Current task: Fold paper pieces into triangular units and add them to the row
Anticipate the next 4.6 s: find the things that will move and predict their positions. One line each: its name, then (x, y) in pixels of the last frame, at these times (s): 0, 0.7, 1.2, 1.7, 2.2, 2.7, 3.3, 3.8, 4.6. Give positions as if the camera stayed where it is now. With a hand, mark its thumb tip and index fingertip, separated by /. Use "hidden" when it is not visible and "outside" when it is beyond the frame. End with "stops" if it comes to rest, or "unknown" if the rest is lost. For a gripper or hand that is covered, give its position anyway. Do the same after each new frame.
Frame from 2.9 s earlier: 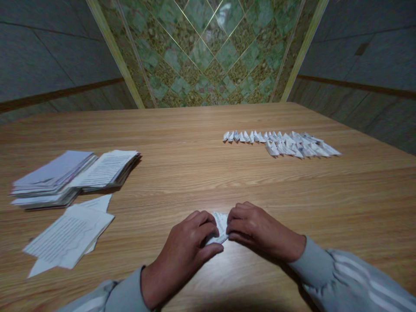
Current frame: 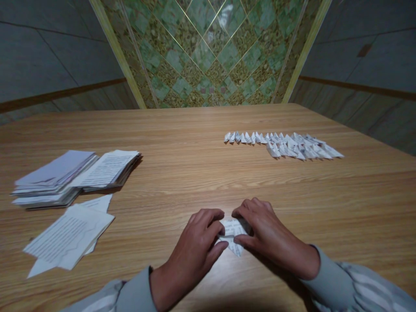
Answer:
folded printed white paper: (233, 232) (231, 238) (232, 240) (231, 239) (231, 240) (230, 237) (235, 237) (225, 237) (228, 235)
left hand: (225, 241)/(224, 240) (223, 238)/(227, 226) (222, 235)/(227, 231) (223, 234)/(226, 236) (224, 242)/(229, 235) (214, 245)/(223, 235) (235, 267)/(236, 237) (216, 265)/(219, 235) (221, 235)/(224, 221)
right hand: (237, 238)/(233, 222) (235, 229)/(238, 226) (231, 226)/(238, 230) (234, 234)/(241, 236) (237, 238)/(234, 241) (252, 242)/(238, 238) (252, 242)/(247, 248) (239, 244)/(233, 241) (238, 231)/(240, 228)

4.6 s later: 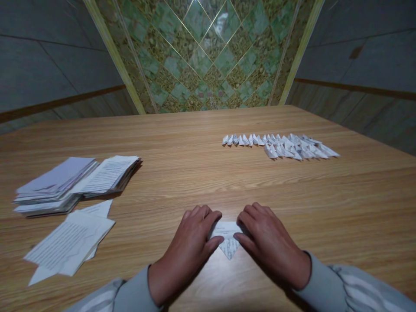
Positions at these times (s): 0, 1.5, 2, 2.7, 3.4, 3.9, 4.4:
folded printed white paper: (228, 237) (227, 225) (228, 223) (227, 223) (227, 224) (226, 221) (228, 224)
left hand: (220, 237)/(224, 222) (216, 234)/(214, 238) (217, 229)/(213, 234) (216, 227)/(213, 232) (215, 228)/(209, 228) (221, 234)/(225, 233) (220, 239)/(225, 233)
right hand: (237, 232)/(240, 229) (236, 232)/(237, 237) (239, 231)/(242, 231) (239, 227)/(246, 231) (240, 227)/(245, 228) (230, 235)/(230, 236) (240, 239)/(241, 240)

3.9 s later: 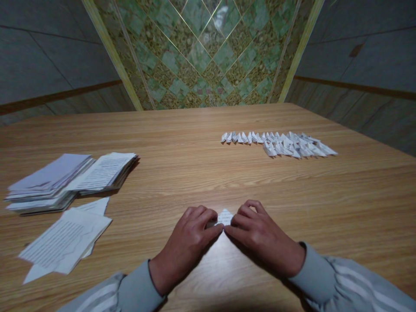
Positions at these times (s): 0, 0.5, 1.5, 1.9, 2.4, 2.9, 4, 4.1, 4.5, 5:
left hand: (219, 232)/(224, 231) (218, 237)/(223, 230) (222, 228)/(219, 232) (213, 217)/(213, 224) (206, 210)/(206, 218) (208, 202)/(211, 202) (224, 224)/(225, 225) (222, 223)/(224, 225) (229, 234)/(229, 231) (222, 226)/(220, 206)
right hand: (228, 233)/(228, 233) (238, 237)/(240, 237) (225, 227)/(230, 229) (233, 223)/(236, 228) (240, 216)/(247, 224) (228, 210)/(230, 226) (223, 227)/(210, 213) (224, 222)/(213, 207) (223, 223)/(216, 210) (227, 222)/(221, 200)

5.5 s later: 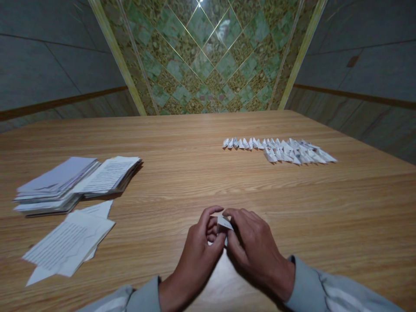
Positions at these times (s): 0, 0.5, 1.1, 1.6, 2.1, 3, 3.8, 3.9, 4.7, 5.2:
folded printed white paper: (224, 225) (222, 230) (222, 241) (223, 236) (227, 235) (226, 218) (224, 220) (226, 220) (227, 227) (226, 232)
left hand: (227, 232)/(225, 213) (217, 226)/(222, 228) (222, 232)/(229, 234) (224, 224)/(223, 228) (224, 224)/(222, 231) (224, 224)/(219, 230) (223, 224)/(220, 230) (224, 224)/(221, 230) (222, 226)/(220, 220) (223, 229)/(222, 233)
right hand: (232, 230)/(221, 221) (231, 229)/(224, 225) (225, 223)/(226, 224) (227, 221)/(231, 226) (230, 217)/(233, 228) (224, 235)/(223, 236) (224, 228)/(226, 229) (226, 226)/(228, 223) (230, 220)/(232, 229) (230, 224)/(232, 233)

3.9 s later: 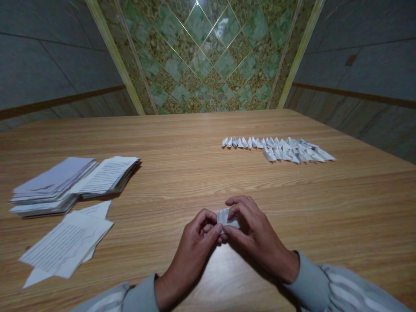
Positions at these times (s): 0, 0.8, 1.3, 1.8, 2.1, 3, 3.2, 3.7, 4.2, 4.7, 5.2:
folded printed white paper: (226, 219) (227, 226) (226, 231) (228, 233) (230, 236) (226, 234) (226, 230) (224, 238) (227, 239) (225, 233) (225, 223)
left hand: (224, 223)/(221, 229) (222, 225)/(219, 219) (223, 228)/(222, 232) (225, 229)/(226, 235) (227, 230)/(228, 236) (224, 224)/(222, 234) (223, 223)/(223, 229) (223, 224)/(226, 229) (225, 225)/(226, 231) (221, 221)/(220, 232) (225, 224)/(221, 220)
right hand: (226, 226)/(228, 222) (229, 219)/(232, 228) (229, 223)/(232, 232) (224, 229)/(225, 224) (230, 220)/(234, 231) (229, 222)/(237, 234) (231, 216)/(237, 230) (226, 225)/(234, 237) (227, 222)/(234, 234) (227, 221)/(233, 232) (229, 216)/(232, 222)

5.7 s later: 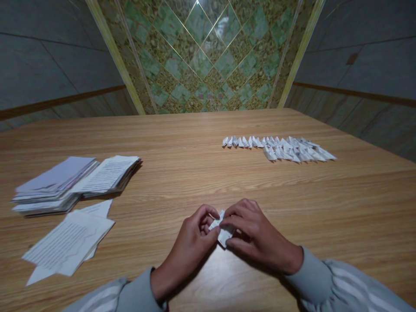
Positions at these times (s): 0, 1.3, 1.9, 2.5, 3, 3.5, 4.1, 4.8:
left hand: (224, 227)/(221, 223) (217, 237)/(216, 237) (209, 225)/(210, 231) (211, 223)/(209, 227) (212, 223)/(208, 226) (212, 225)/(219, 223) (213, 223)/(214, 224) (216, 223)/(214, 224)
right hand: (228, 238)/(220, 231) (226, 231)/(226, 234) (231, 227)/(230, 232) (226, 224)/(231, 228) (226, 222)/(235, 227) (224, 223)/(227, 221) (225, 225)/(225, 220) (224, 224)/(224, 227)

